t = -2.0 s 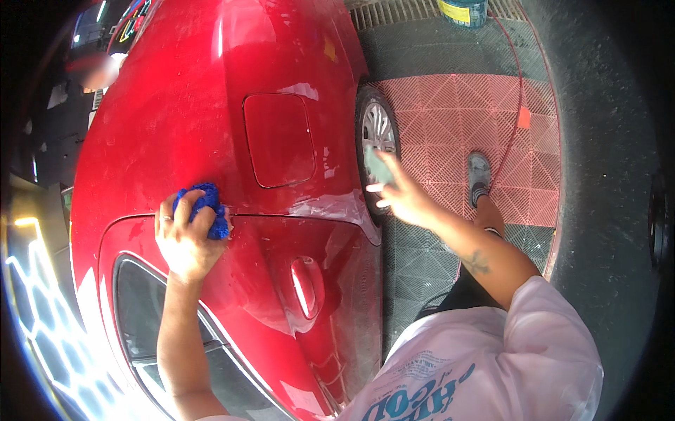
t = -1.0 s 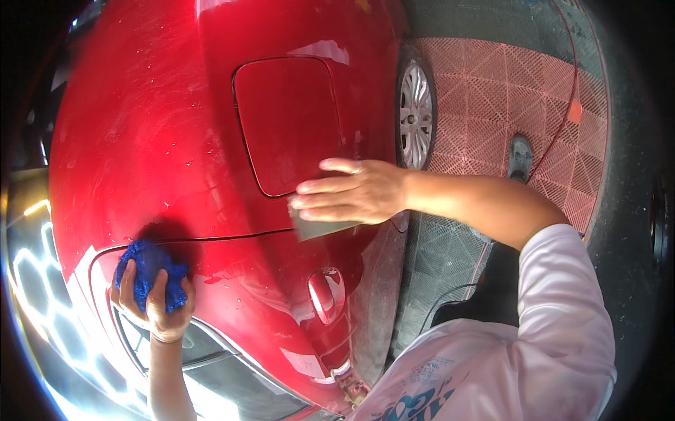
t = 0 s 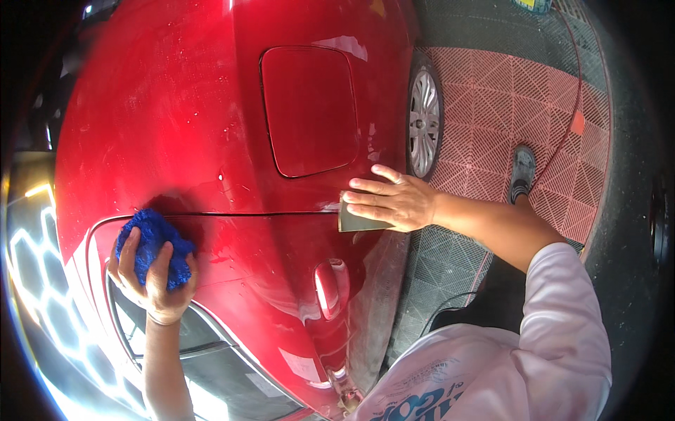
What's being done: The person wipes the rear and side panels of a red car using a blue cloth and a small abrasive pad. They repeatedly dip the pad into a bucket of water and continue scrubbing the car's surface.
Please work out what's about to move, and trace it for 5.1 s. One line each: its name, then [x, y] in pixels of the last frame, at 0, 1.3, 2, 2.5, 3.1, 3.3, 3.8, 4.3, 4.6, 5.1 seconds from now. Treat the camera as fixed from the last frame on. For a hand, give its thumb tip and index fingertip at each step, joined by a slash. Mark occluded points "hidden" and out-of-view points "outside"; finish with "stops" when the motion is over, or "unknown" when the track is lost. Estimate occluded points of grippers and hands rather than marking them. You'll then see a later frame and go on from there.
blue microfiber cloth: [154, 246] [155, 245] [155, 250] [160, 239] [164, 239] [165, 235] [174, 230] [181, 249] [183, 248] [214, 162]
small gray-green abrasive pad: [362, 215] [300, 222] [305, 213] [258, 171] [264, 199] [257, 127] [261, 151] [244, 76] outside [493, 23]
left hand: [176, 256]/[167, 245] [175, 252]/[166, 244] [177, 254]/[167, 243] [184, 244]/[169, 237] [188, 245]/[172, 237] [190, 243]/[173, 235] [198, 249]/[180, 238] [206, 258]/[194, 257] [204, 259]/[193, 259] [251, 185]/[227, 172]
right hand: [371, 224]/[338, 211] [333, 240]/[293, 215] [331, 238]/[295, 201] [263, 214]/[269, 151] [262, 222]/[274, 161] [258, 175]/[272, 112] [259, 173]/[269, 113] [239, 94]/[258, 39] [239, 18]/outside [500, 34]/[491, 25]

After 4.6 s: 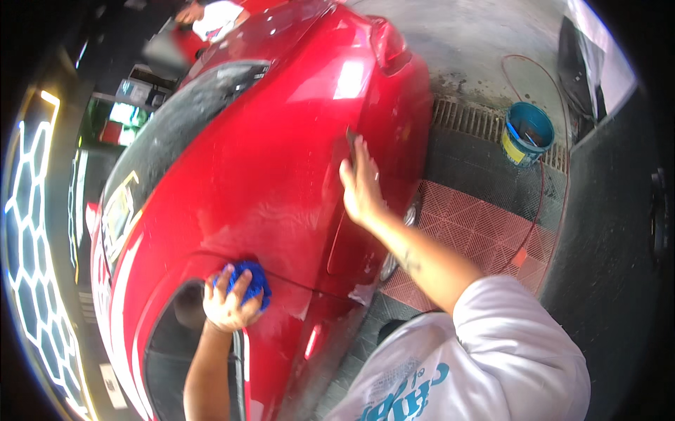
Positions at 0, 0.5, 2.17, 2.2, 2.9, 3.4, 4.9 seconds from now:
blue microfiber cloth: [247, 283] [292, 244] [398, 384] [401, 375] [332, 98] [361, 54] [354, 59]
small gray-green abrasive pad: [352, 147] [470, 202] [572, 192] [571, 190] [519, 143] [451, 94] [380, 73]
left hand: [258, 295]/[256, 293] [306, 264]/[302, 256] [408, 386]/[397, 385] [411, 378]/[401, 377] [354, 111]/[350, 92] [362, 58]/[358, 53] [357, 63]/[350, 56]
right hand: [343, 167]/[361, 143] [469, 212]/[469, 200] [571, 193]/[569, 190] [569, 192]/[567, 188] [523, 142]/[526, 127] [451, 107]/[445, 94] [372, 87]/[382, 72]

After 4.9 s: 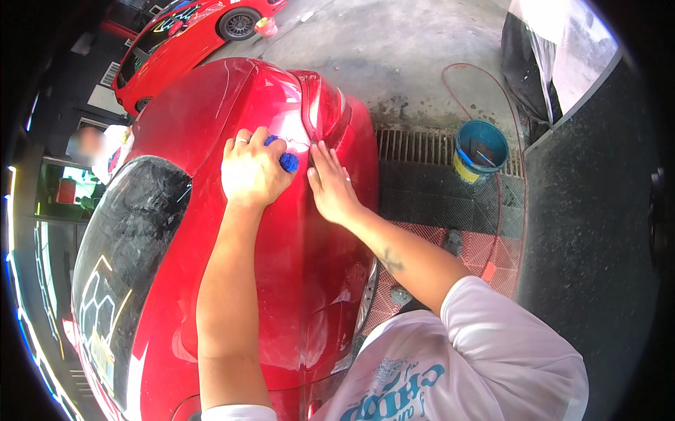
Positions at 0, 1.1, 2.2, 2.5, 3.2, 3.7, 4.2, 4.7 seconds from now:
small gray-green abrasive pad: [314, 158] [332, 180] [310, 167] [306, 203] [356, 161] [305, 220] [311, 177] [320, 149]
right hand: [309, 180]/[317, 153] [339, 204]/[316, 175] [310, 193]/[312, 164] [309, 219]/[310, 189] [347, 172]/[350, 148] [299, 230]/[307, 201] [307, 196]/[312, 168] [321, 160]/[323, 139]

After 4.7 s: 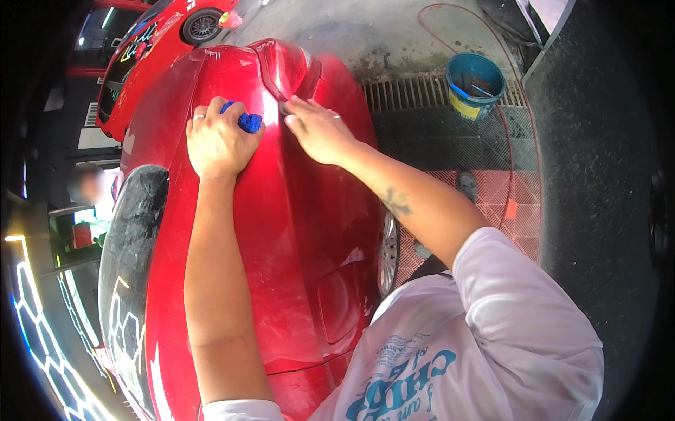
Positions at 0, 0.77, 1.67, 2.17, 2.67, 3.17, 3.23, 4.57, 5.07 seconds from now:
blue microfiber cloth: [245, 119] [241, 121] [240, 122] [247, 117] [243, 121] [244, 122] [246, 122] [266, 114] [267, 111]
small gray-green abrasive pad: [287, 111] [300, 139] [308, 169] [293, 180] [300, 199] [291, 159] [292, 131] [310, 135] [313, 136]
left hand: [254, 120]/[239, 115] [251, 122]/[236, 118] [251, 123]/[236, 117] [255, 121]/[240, 116] [251, 126]/[238, 119] [250, 127]/[238, 121] [251, 127]/[240, 120] [272, 115]/[264, 109] [271, 113]/[263, 107]
right hand: [289, 120]/[288, 100] [304, 162]/[284, 138] [311, 194]/[290, 168] [301, 204]/[294, 174] [302, 215]/[293, 184] [295, 182]/[292, 151] [294, 150]/[295, 125] [305, 137]/[313, 115] [305, 148]/[312, 126]

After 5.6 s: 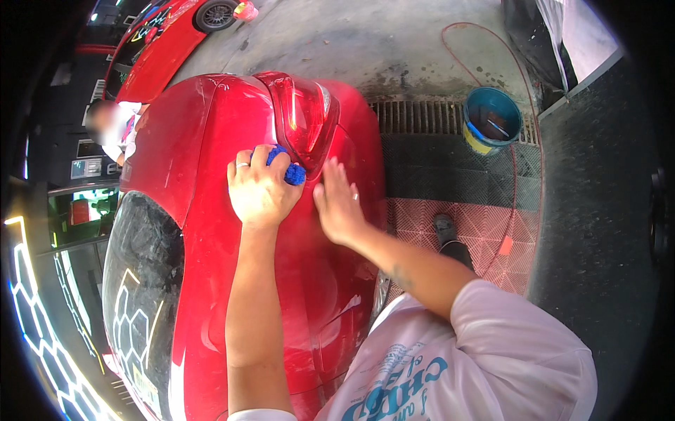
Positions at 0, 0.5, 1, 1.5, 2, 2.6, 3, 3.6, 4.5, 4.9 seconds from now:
small gray-green abrasive pad: [329, 176] [342, 141] [343, 141] [330, 160] [332, 144] [338, 143] [345, 149] [332, 179] [336, 148] [341, 148]
right hand: [316, 184]/[329, 160] [331, 156]/[340, 135] [340, 152]/[342, 133] [325, 161]/[334, 142] [325, 154]/[334, 137] [336, 157]/[340, 131] [338, 158]/[345, 135] [325, 189]/[330, 166] [327, 160]/[334, 140] [329, 165]/[337, 144]

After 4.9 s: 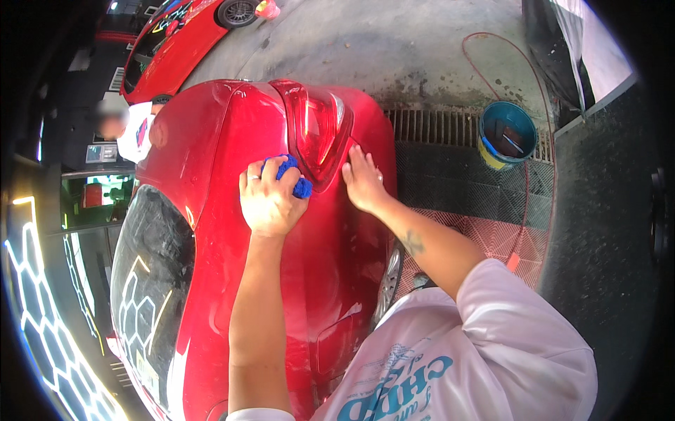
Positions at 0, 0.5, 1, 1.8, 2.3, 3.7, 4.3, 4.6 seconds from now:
blue microfiber cloth: [292, 178] [300, 178] [297, 260] [308, 302] [308, 297] [357, 142] [334, 278] [335, 276]
small gray-green abrasive pad: [353, 161] [324, 237] [359, 235] hidden hidden [504, 138] [471, 126] [473, 130]
left hand: [298, 182]/[294, 175] [302, 183]/[296, 176] [321, 268]/[314, 255] [328, 304]/[320, 301] [327, 299]/[319, 295] [378, 147]/[376, 141] [331, 275]/[335, 280] [332, 268]/[334, 278]
right hand: [340, 177]/[349, 156] [315, 250]/[320, 218] [371, 248]/[359, 228] [508, 228]/[508, 223] [526, 227]/[530, 231] [508, 142]/[506, 138] [469, 128]/[473, 119] [472, 134]/[468, 121]

